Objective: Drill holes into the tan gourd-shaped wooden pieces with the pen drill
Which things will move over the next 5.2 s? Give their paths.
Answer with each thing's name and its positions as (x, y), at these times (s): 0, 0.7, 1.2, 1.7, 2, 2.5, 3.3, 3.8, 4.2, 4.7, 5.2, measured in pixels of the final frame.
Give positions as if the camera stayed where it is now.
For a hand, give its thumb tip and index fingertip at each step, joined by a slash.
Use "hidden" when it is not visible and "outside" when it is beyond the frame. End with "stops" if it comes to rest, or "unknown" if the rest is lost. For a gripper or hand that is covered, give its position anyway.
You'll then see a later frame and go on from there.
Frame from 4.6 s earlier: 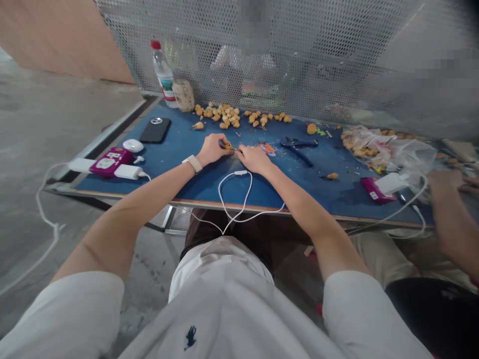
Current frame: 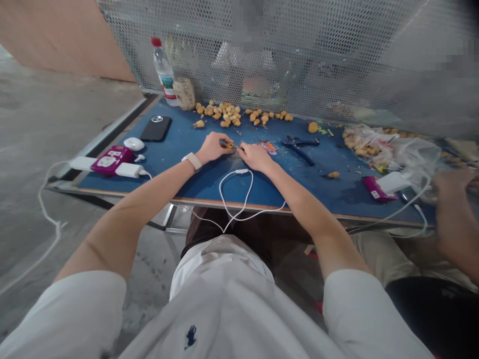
black pen drill: (240, 149) (240, 149) (241, 149) (240, 148) (240, 149) (240, 148) (240, 149) (243, 149) (248, 162) (250, 160) (251, 152)
right hand: (238, 149)/(239, 152) (237, 149)/(238, 152) (237, 149)/(239, 152) (238, 149)/(239, 152) (238, 150)/(239, 153) (237, 150)/(239, 153) (237, 149)/(239, 153) (237, 152)/(239, 156) (239, 179)/(243, 170) (244, 169)/(248, 168) (241, 155)/(240, 156)

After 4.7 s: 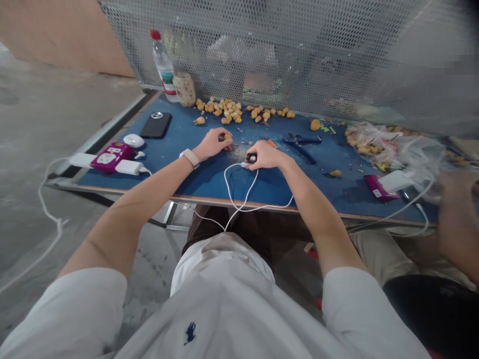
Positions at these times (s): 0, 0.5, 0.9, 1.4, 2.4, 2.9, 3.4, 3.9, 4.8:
black pen drill: (251, 158) (252, 149) (254, 145) (253, 149) stops
left hand: (234, 143)/(230, 139) (238, 151)/(236, 149) (226, 140)/(226, 139) (226, 144)/(228, 146) stops
right hand: (245, 167)/(249, 166) (242, 153)/(241, 154) (246, 150)/(245, 151) (242, 156)/(245, 155) (244, 150)/(243, 150) stops

